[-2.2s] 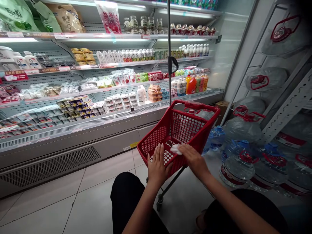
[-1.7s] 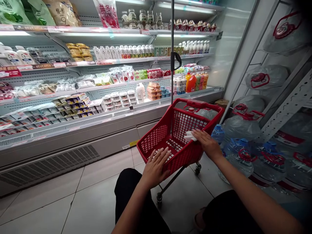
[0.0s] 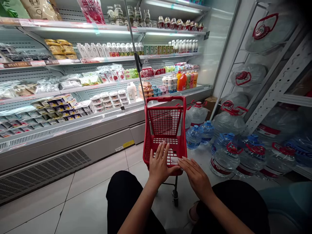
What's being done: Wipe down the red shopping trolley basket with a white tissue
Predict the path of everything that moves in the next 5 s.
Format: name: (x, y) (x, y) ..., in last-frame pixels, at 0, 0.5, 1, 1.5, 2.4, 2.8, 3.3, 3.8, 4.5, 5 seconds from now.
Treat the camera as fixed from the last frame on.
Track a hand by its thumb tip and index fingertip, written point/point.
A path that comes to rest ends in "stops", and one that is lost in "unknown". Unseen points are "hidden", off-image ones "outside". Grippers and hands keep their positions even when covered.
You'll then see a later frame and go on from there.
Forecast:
red shopping trolley: (165, 135) (166, 136) (169, 133) (164, 132) (161, 134) (162, 135) (164, 137) (171, 138) (178, 138) (179, 137)
white tissue: (175, 161) (186, 159) (177, 163) (189, 148) (193, 149) (197, 156) (202, 153) (200, 148) (179, 144) (190, 145)
left hand: (178, 165)/(170, 145) (167, 167)/(164, 146) (171, 162)/(169, 144) (171, 160)/(166, 142) (172, 162)/(173, 142) (179, 164)/(179, 144) (173, 158)/(174, 140) (163, 150)/(166, 135) (168, 152)/(172, 136) (172, 154)/(176, 137)
right hand: (189, 171)/(177, 161) (198, 162)/(188, 156) (180, 171)/(170, 162) (202, 156)/(192, 146) (199, 156)/(191, 145) (200, 167)/(191, 153) (199, 158)/(194, 146) (206, 158)/(200, 146) (182, 153)/(176, 142) (188, 153)/(183, 140)

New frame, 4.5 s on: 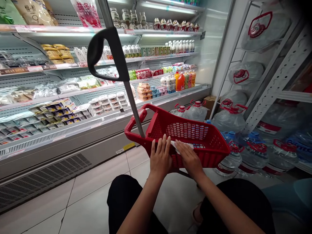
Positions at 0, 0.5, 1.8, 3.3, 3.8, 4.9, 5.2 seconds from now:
red shopping trolley: (178, 139) (179, 138) (166, 136) (167, 134) (165, 139) (177, 135) (181, 139)
white tissue: (179, 146) (191, 146) (197, 148) (183, 163) (169, 173) (168, 154) (173, 151)
left hand: (169, 154)/(172, 138) (173, 155)/(176, 138) (166, 152)/(166, 135) (177, 167)/(175, 151) (150, 161)/(148, 148) (160, 157)/(157, 143) (156, 157)/(152, 144)
right hand: (183, 155)/(177, 144) (190, 154)/(183, 141) (206, 156)/(198, 145) (184, 174)/(173, 165) (185, 179)/(172, 174) (168, 167)/(158, 159) (186, 156)/(174, 148)

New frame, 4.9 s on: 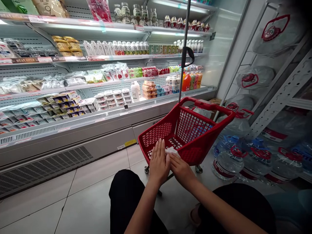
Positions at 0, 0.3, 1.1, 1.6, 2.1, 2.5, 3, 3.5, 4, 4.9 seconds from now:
red shopping trolley: (183, 135) (186, 139) (189, 141) (183, 139) (181, 138) (182, 139) (180, 138) stops
white tissue: (172, 152) (177, 150) (197, 145) (198, 139) (187, 147) (196, 139) (205, 136) (202, 137) (207, 131) (195, 138)
left hand: (164, 155)/(161, 141) (160, 154)/(157, 141) (178, 162)/(177, 146) (178, 159)/(175, 144) unknown
right hand: (171, 165)/(162, 157) (190, 156)/(179, 147) (209, 154)/(197, 144) (205, 147)/(196, 138) (198, 149)/(187, 140) (208, 141)/(199, 132) (217, 137)/(206, 124) (211, 140)/(201, 132) (213, 134)/(206, 125) (208, 145)/(197, 137)

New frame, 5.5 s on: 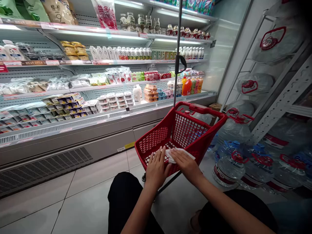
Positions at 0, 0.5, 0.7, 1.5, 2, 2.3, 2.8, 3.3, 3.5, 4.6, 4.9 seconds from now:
red shopping trolley: (177, 140) (178, 141) (179, 140) (174, 138) (174, 137) (171, 136) (168, 136) (167, 134) (168, 133) (171, 132) (173, 131)
white tissue: (175, 155) (193, 144) (206, 131) (176, 154) (189, 136) (182, 142) (174, 152) (174, 153) (176, 157) (178, 159) (194, 153)
left hand: (168, 163)/(165, 147) (169, 163)/(165, 147) (173, 163)/(168, 147) (170, 162)/(165, 145) (163, 169)/(159, 149) (166, 167)/(160, 148) (164, 169)/(160, 148) (162, 157)/(157, 142) (167, 160)/(163, 144) (173, 164)/(174, 148) (174, 158)/(177, 141)
right hand: (180, 160)/(170, 151) (208, 152)/(195, 144) (219, 141)/(207, 132) (172, 162)/(162, 154) (196, 139)/(186, 133) (185, 146)/(174, 141) (182, 155)/(172, 150) (183, 159)/(173, 151) (177, 165)/(168, 154) (184, 168)/(175, 156) (198, 161)/(190, 149)

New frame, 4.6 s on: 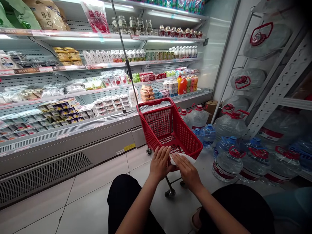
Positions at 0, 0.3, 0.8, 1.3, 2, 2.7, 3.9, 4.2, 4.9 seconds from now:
red shopping trolley: (168, 132) (170, 131) (172, 131) (170, 130) (169, 128) (167, 126) (166, 124) (165, 123) (161, 123)
white tissue: (175, 159) (192, 152) (191, 152) (204, 143) (184, 134) (181, 131) (184, 133) (187, 135) (173, 143)
left hand: (171, 163)/(171, 147) (172, 157)/(175, 141) (179, 158)/(184, 141) (171, 143)/(174, 131) (171, 143)/(175, 128) (165, 136)/(166, 124) (165, 138)/(170, 126) (169, 135)/(165, 123) (165, 137)/(163, 129)
right hand: (182, 167)/(173, 156) (196, 159)/(187, 147) (199, 162)/(191, 150) (212, 151)/(204, 140) (182, 139)/(176, 130) (181, 136)/(175, 127) (191, 138)/(183, 130) (195, 140)/(188, 133) (177, 146)/(167, 141)

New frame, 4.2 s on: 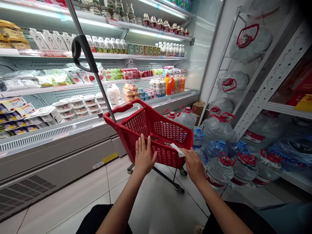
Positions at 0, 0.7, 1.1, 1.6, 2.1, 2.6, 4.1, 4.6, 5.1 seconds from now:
red shopping trolley: (151, 135) (145, 135) (145, 136) (146, 139) (151, 142) (158, 135) (164, 145) (164, 142) (166, 142)
white tissue: (178, 150) (161, 163) (165, 155) (159, 169) (170, 157) (147, 159) (163, 157) (178, 144) (194, 135)
left hand: (156, 151)/(151, 136) (151, 154)/(148, 143) (142, 155)/(141, 142) (149, 158)/(144, 144) (147, 163)/(146, 148) (152, 165)/(145, 147) (156, 171)/(153, 154) (155, 171)/(154, 154) (157, 173)/(158, 156)
right hand: (188, 157)/(180, 148) (167, 166)/(154, 160) (176, 157)/(166, 153) (167, 166)/(156, 161) (178, 157)/(167, 151) (154, 166)/(143, 159) (159, 163)/(150, 156) (190, 152)/(176, 143) (204, 146)/(191, 136)

